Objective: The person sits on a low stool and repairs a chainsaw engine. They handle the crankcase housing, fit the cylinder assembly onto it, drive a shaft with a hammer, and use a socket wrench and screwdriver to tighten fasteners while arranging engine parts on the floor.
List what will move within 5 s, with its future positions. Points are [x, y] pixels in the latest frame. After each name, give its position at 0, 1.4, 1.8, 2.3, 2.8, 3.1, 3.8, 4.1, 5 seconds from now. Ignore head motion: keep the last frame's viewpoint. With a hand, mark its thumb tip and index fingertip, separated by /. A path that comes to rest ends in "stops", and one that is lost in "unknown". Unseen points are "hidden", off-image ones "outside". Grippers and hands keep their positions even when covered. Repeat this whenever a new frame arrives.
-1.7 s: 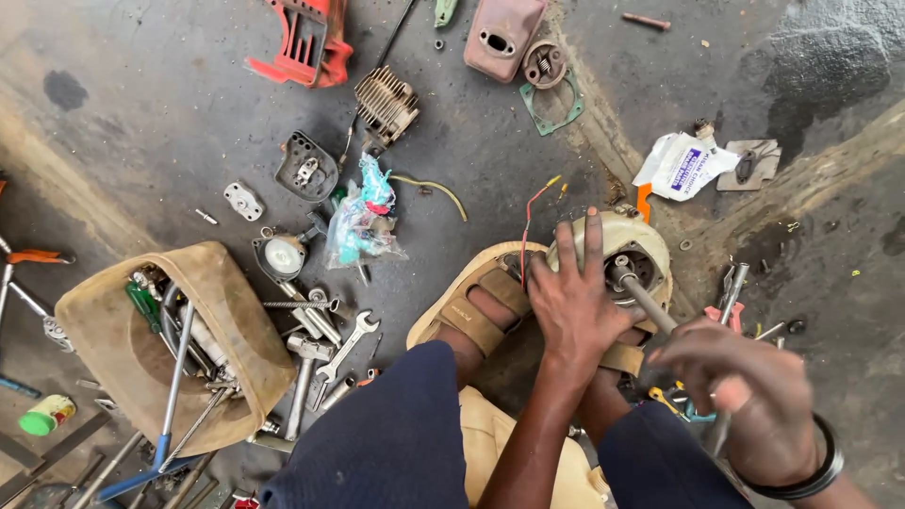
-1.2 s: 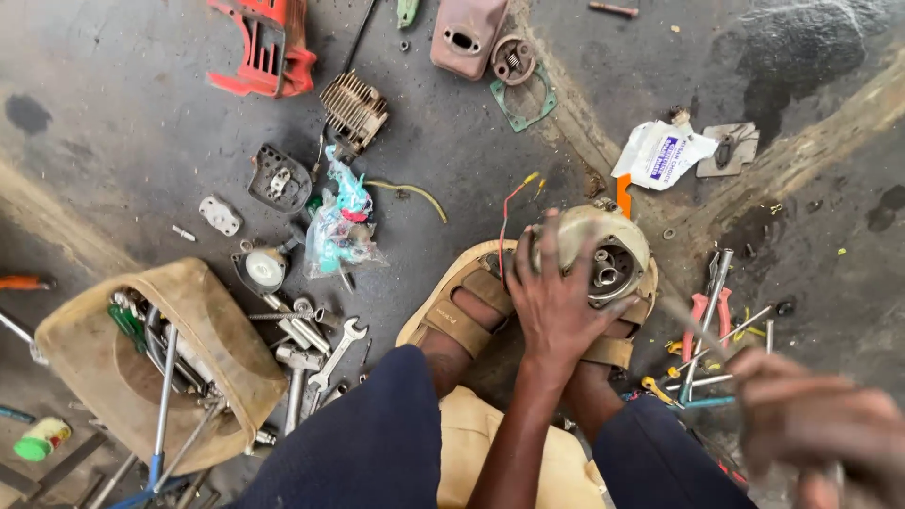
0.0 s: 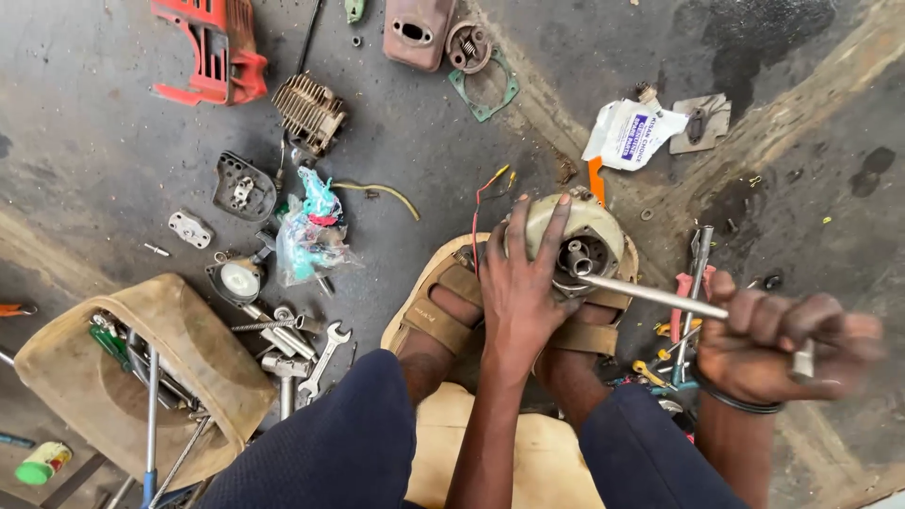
chainsaw crankcase housing: [575, 245] [576, 259] [570, 227] [584, 225] [588, 223] [594, 224] [608, 206] [590, 223] [590, 223]
L-shaped steel socket wrench: [682, 304] [731, 286] stops
finned engine cylinder: [310, 113] [310, 113] [310, 113] [310, 113] [310, 113] [310, 113] [310, 113] [310, 113] [452, 140]
left hand: [578, 305]/[564, 201] [528, 240]/[567, 239] [516, 212]/[547, 222] [596, 226]/[547, 184] [599, 224]/[548, 180] [624, 248]/[550, 178] [614, 224]/[618, 128] unknown
right hand: [890, 340]/[811, 355] [643, 253]/[652, 206] [627, 236]/[630, 202] [631, 216]/[628, 207] [632, 216]/[636, 193] [632, 261]/[635, 215] [641, 222]/[648, 195] [657, 239]/[675, 206] [674, 270]/[686, 246]

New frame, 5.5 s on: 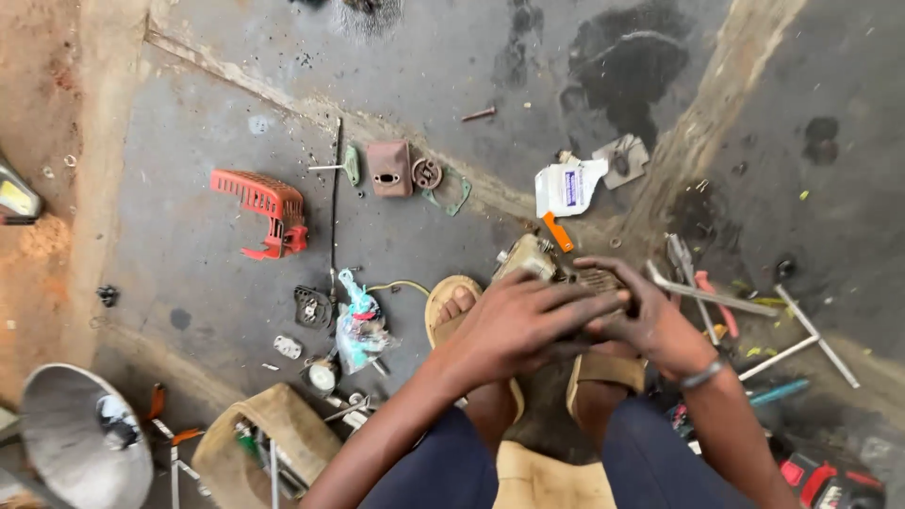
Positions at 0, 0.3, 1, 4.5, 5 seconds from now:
finned engine cylinder: [597, 287] [646, 278] [623, 253] hidden hidden
left hand: [577, 349]/[610, 288] [537, 282]/[540, 240] [485, 305]/[488, 278] outside outside
right hand: [602, 317]/[583, 262] [672, 249]/[627, 264] [638, 229]/[632, 237] unknown

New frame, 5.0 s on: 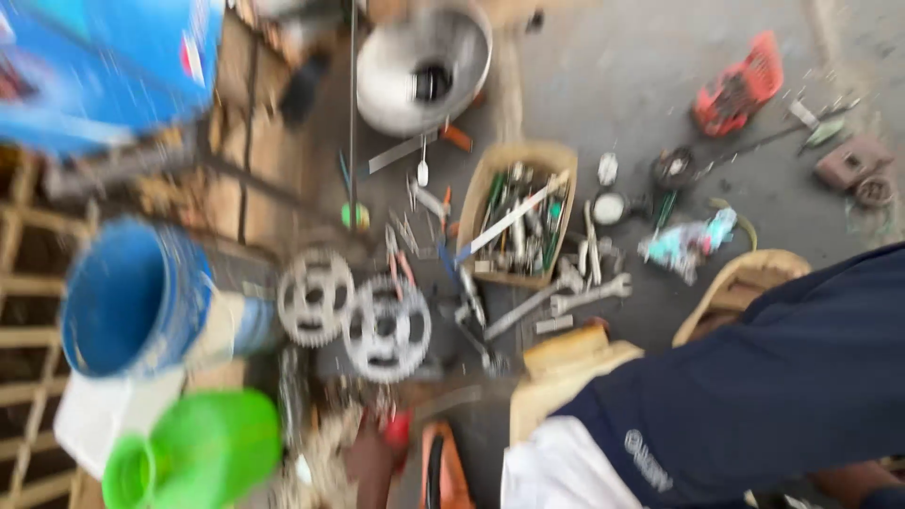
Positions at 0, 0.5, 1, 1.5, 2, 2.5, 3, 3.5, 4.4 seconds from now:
red pump oil can: [394, 428] [669, 180] outside outside outside outside outside outside outside
left hand: [414, 427]/[391, 400] [685, 256]/[642, 119] outside outside outside [897, 461]/outside [889, 464]/outside [897, 466]/outside [890, 458]/outside

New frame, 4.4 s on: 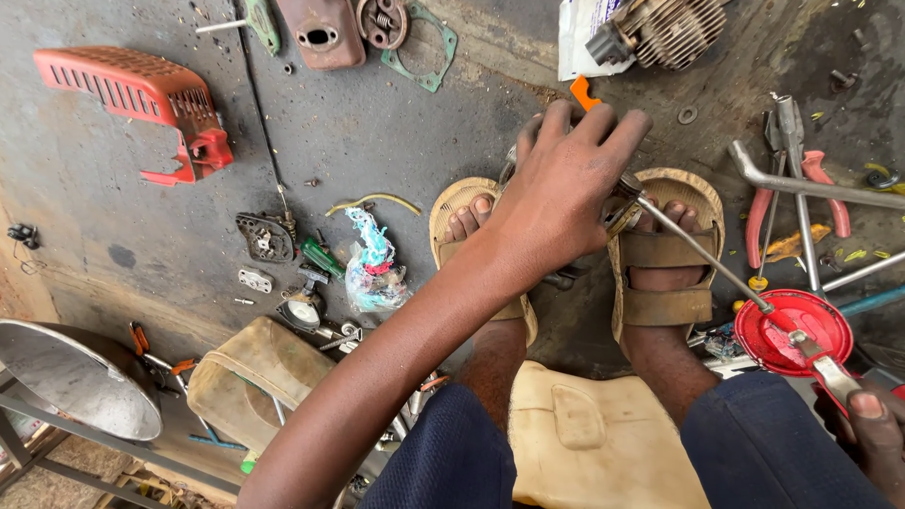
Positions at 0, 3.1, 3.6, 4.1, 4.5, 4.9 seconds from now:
chainsaw crankcase housing: [614, 202] [589, 181] [595, 180] [604, 182] [600, 183] [598, 177]
red pump oil can: [793, 334] hidden [828, 344] [806, 334] [790, 326] [785, 331]
left hand: [596, 205]/[640, 112] [589, 215]/[580, 112] [600, 206]/[564, 88] [631, 195]/[571, 87] stops

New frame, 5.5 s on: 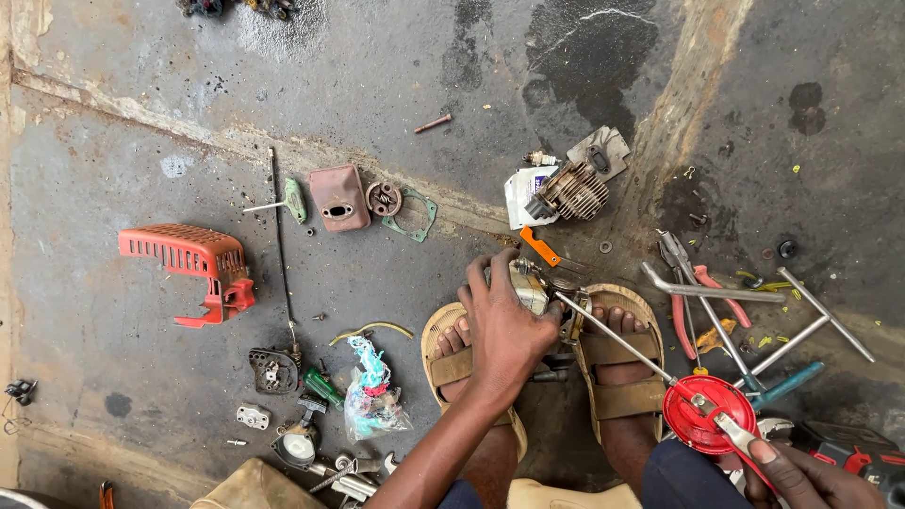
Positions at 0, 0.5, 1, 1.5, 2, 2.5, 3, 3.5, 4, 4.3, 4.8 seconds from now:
chainsaw crankcase housing: [534, 293] [531, 293] [526, 294] [524, 295] [523, 294] stops
red pump oil can: [710, 414] [717, 419] [718, 401] [721, 397] [726, 394] [726, 388] [721, 390] [725, 390] [724, 388] [708, 362] [687, 349]
left hand: [556, 309]/[511, 247] [551, 299]/[510, 252] [547, 301]/[505, 251] [545, 301]/[504, 253] [543, 302]/[502, 254] [540, 300]/[503, 254] [541, 302]/[504, 256] [538, 301]/[502, 257] stops
right hand: [761, 446]/[754, 459] [761, 448]/[750, 453] [745, 433]/[741, 426] [739, 415]/[756, 432] [748, 419]/[765, 449] [752, 418]/[773, 436] [748, 414]/[749, 437] [760, 424]/[764, 435] [744, 419]/[759, 429] [731, 413]/[745, 401] [719, 392]/[724, 379]

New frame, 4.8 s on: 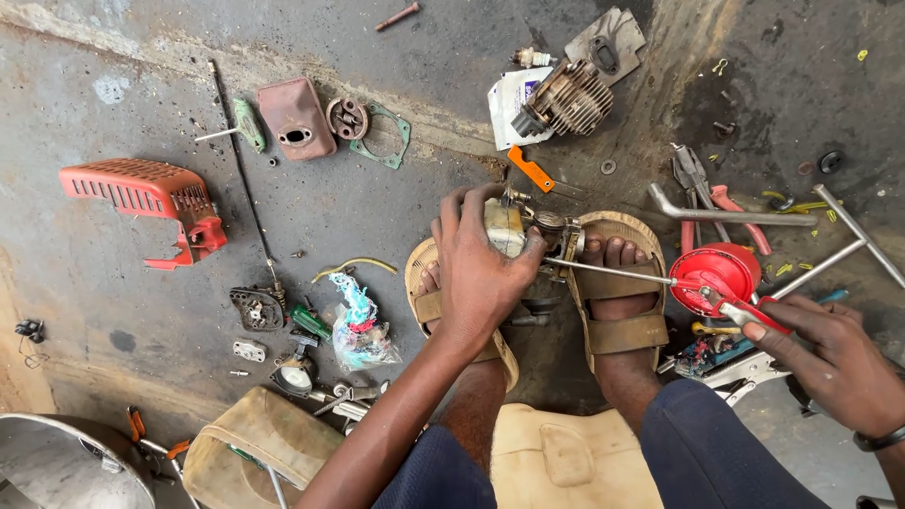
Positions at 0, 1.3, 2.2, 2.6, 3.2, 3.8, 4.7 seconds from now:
red pump oil can: [714, 280] [721, 287] [729, 291] [727, 292] [736, 305] [746, 321] [782, 304]
right hand: [746, 327]/[753, 312] [761, 331]/[762, 332] [776, 334]/[776, 357] [768, 341]/[764, 349] [775, 362]/[770, 373] [777, 372]/[772, 383] [807, 341]/[803, 349]

